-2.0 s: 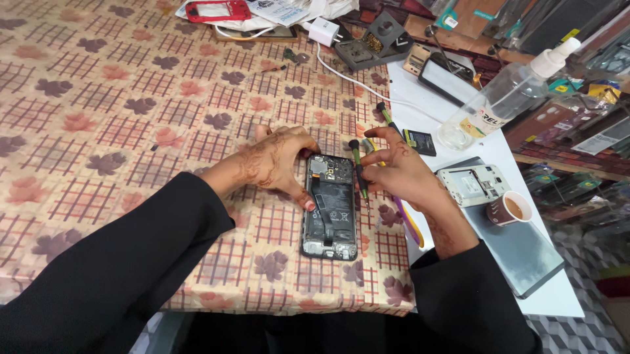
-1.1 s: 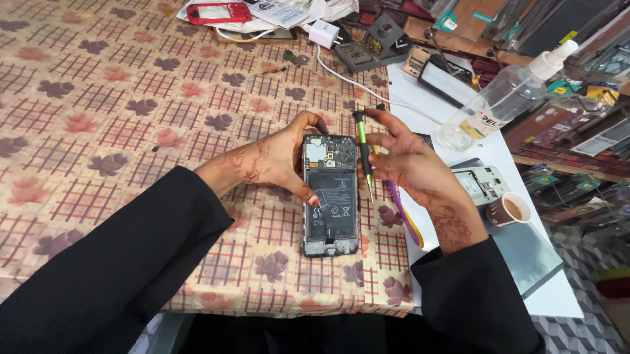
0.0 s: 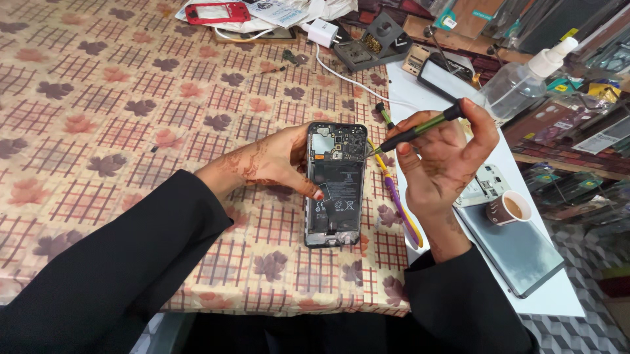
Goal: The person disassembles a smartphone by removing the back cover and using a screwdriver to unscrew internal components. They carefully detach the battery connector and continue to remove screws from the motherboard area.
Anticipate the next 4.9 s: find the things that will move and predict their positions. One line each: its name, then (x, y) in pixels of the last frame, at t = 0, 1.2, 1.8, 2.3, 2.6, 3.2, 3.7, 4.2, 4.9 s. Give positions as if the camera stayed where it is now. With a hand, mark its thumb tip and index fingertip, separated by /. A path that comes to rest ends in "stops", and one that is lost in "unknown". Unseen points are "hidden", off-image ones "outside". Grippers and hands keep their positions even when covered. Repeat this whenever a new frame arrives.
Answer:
opened black smartphone with exposed battery: (335, 185) (334, 185) (331, 186) (330, 185) (331, 183) (325, 197) stops
green and black precision screwdriver: (413, 132) (403, 146) (387, 152) (379, 139) (366, 137) (364, 139) stops
left hand: (317, 199)/(345, 148) (318, 198)/(343, 147) (315, 195)/(340, 145) (316, 190)/(320, 121) (330, 172)/(302, 116) (321, 177)/(314, 128) (321, 202)/(326, 129) (319, 202)/(326, 135) (318, 200)/(327, 134)
right hand: (400, 145)/(463, 113) (390, 155)/(450, 129) (388, 153)/(425, 147) (376, 140)/(420, 114) (368, 141)/(390, 108) (360, 145)/(384, 109) (358, 150)/(381, 107) (352, 152)/(372, 110) (351, 150)/(372, 109)

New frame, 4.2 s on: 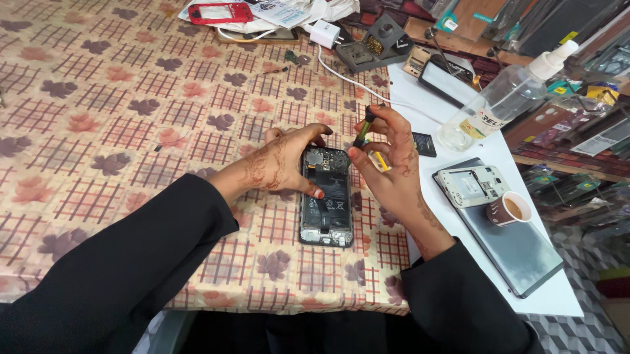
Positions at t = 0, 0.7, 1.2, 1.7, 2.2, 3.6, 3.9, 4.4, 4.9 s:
left hand: (320, 201)/(327, 134) (319, 198)/(329, 133) (319, 198)/(330, 136) (324, 200)/(334, 155) (330, 190)/(334, 157) (329, 177)/(336, 164) (328, 179)/(338, 169) stops
right hand: (354, 152)/(374, 110) (353, 149)/(374, 108) (359, 151)/(373, 112) (362, 148)/(382, 103) (358, 149)/(377, 108) (366, 149)/(381, 107) (367, 148)/(381, 107) (356, 148)/(378, 108) (362, 142)/(383, 100)

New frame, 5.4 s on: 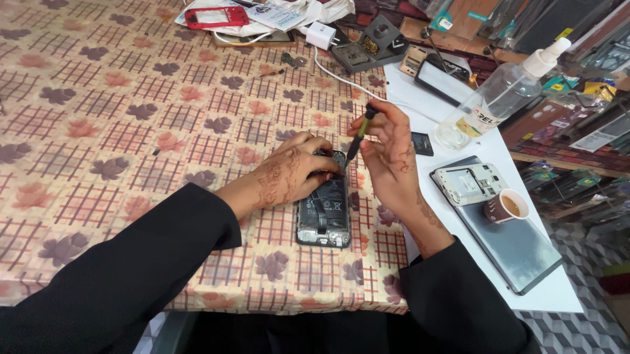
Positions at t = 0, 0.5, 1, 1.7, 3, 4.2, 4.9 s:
green and black precision screwdriver: (359, 136) (355, 139) (359, 138) (364, 137) (363, 130) (356, 124) (357, 123)
left hand: (322, 182)/(335, 174) (323, 182)/(336, 172) (324, 181)/(336, 173) (331, 180)/(336, 168) (284, 149)/(293, 151) (271, 161)/(284, 156) (276, 165)/(281, 155)
right hand: (360, 143)/(375, 101) (349, 150)/(369, 106) (353, 147)/(376, 103) (365, 142)/(388, 101) (362, 133)/(390, 99) (360, 129)/(373, 90) (351, 129)/(372, 90)

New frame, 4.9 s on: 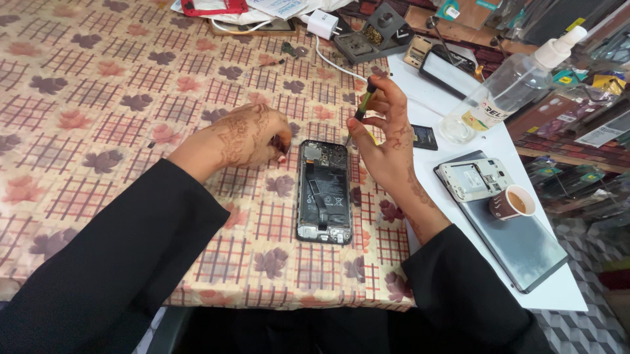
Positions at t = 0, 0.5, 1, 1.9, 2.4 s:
left hand: (277, 157)/(282, 147) (278, 157)/(276, 146) (280, 152)/(280, 144) (294, 151)/(293, 142) (320, 178)/(330, 152)
right hand: (355, 121)/(378, 80) (357, 119)/(387, 76) (361, 120)/(386, 77) (356, 120)/(387, 78) (361, 119)/(391, 72)

